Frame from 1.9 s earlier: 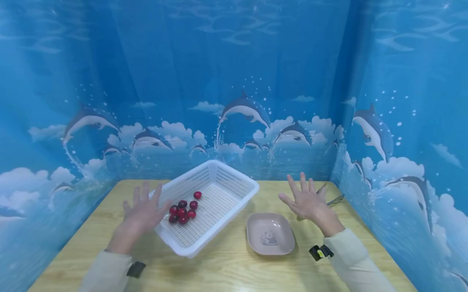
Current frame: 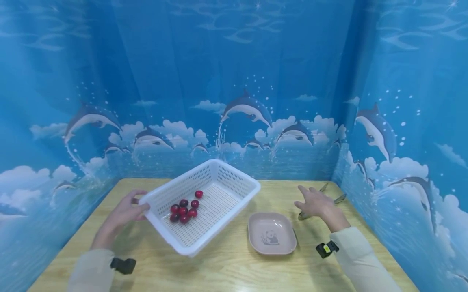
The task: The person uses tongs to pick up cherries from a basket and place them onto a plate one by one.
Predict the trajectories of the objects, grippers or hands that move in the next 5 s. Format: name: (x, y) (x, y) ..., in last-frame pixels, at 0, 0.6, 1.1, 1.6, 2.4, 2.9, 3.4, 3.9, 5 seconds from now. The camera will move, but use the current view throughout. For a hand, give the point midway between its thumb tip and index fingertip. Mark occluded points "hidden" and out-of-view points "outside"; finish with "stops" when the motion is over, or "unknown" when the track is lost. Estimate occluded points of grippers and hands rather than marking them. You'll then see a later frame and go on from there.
metal tongs: (326, 200) (326, 200) (319, 203) (317, 203) (315, 209) (314, 199) (305, 187) (298, 180) (272, 172)
right hand: (297, 195) (303, 193) (313, 195) (315, 204) (313, 206) (312, 202) (305, 190) (295, 182) (267, 175)

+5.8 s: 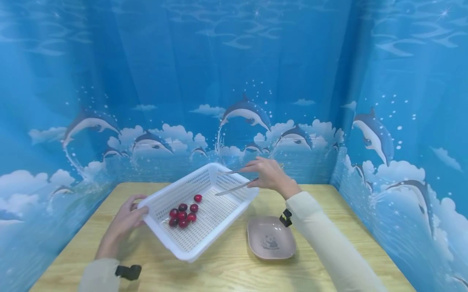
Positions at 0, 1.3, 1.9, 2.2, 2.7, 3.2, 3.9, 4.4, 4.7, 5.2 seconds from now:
metal tongs: (247, 178) (214, 191) (209, 197) (209, 197) (219, 191) (230, 187) (241, 187) (252, 188) (257, 189) (268, 192)
red cherry: (192, 217) (192, 217) (192, 217) (192, 218) (196, 208) (206, 201) (215, 199) (224, 198) (228, 199) (237, 203)
right hand: (242, 180) (213, 196) (208, 198) (209, 199) (219, 193) (232, 189) (243, 188) (252, 189) (257, 190) (267, 194)

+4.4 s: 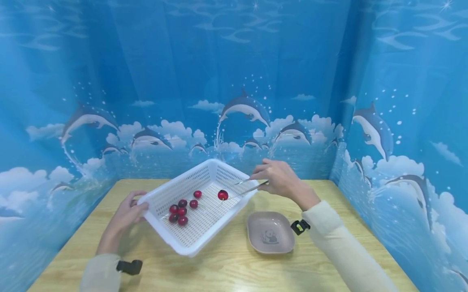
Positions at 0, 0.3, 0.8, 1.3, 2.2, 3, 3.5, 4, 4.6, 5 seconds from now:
metal tongs: (251, 184) (256, 185) (267, 188) (277, 192) (285, 202) (286, 207) (288, 209) (289, 204) (289, 183) (265, 181)
red cherry: (223, 195) (227, 195) (236, 200) (246, 204) (255, 215) (256, 221) (258, 223) stops
right hand: (252, 185) (257, 186) (266, 190) (276, 194) (283, 206) (284, 211) (284, 213) (287, 208) (282, 185) (260, 184)

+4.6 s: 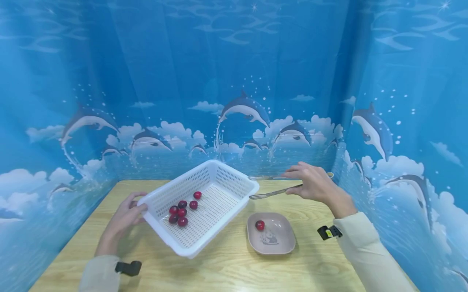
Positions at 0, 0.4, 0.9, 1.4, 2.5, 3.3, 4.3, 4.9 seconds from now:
metal tongs: (288, 183) (264, 182) (249, 183) (234, 187) (216, 189) (202, 197) (197, 201) (196, 202)
right hand: (282, 186) (260, 185) (245, 186) (234, 189) (215, 191) (201, 200) (197, 202) (195, 204)

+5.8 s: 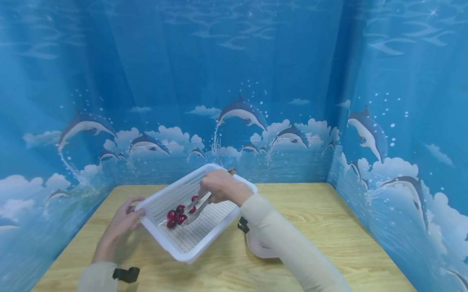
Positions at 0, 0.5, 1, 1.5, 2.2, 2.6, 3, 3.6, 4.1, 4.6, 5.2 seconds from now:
metal tongs: (204, 200) (209, 195) (214, 193) (222, 191) (238, 193) (249, 192) (262, 193) (281, 196) (292, 200) (297, 208) (301, 213)
red cherry: (182, 220) (186, 216) (189, 212) (194, 208) (209, 206) (219, 204) (230, 203) (246, 208) (256, 212) (265, 220) (271, 223)
right hand: (203, 201) (208, 199) (213, 197) (222, 194) (239, 194) (248, 194) (260, 194) (277, 199) (287, 204) (294, 212) (299, 216)

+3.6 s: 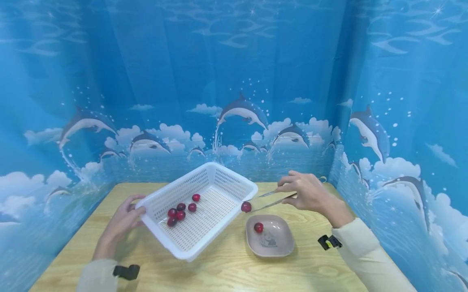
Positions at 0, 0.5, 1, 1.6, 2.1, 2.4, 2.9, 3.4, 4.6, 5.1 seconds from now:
metal tongs: (282, 195) (292, 199) (297, 207) (301, 212) (300, 213) (299, 213) (297, 212) (301, 196) (250, 183) (233, 179)
red cherry: (246, 207) (256, 211) (265, 219) (271, 223) stops
right hand: (278, 198) (287, 204) (295, 211) (299, 216) (298, 216) (297, 217) (296, 215) (291, 201) (244, 187) (229, 181)

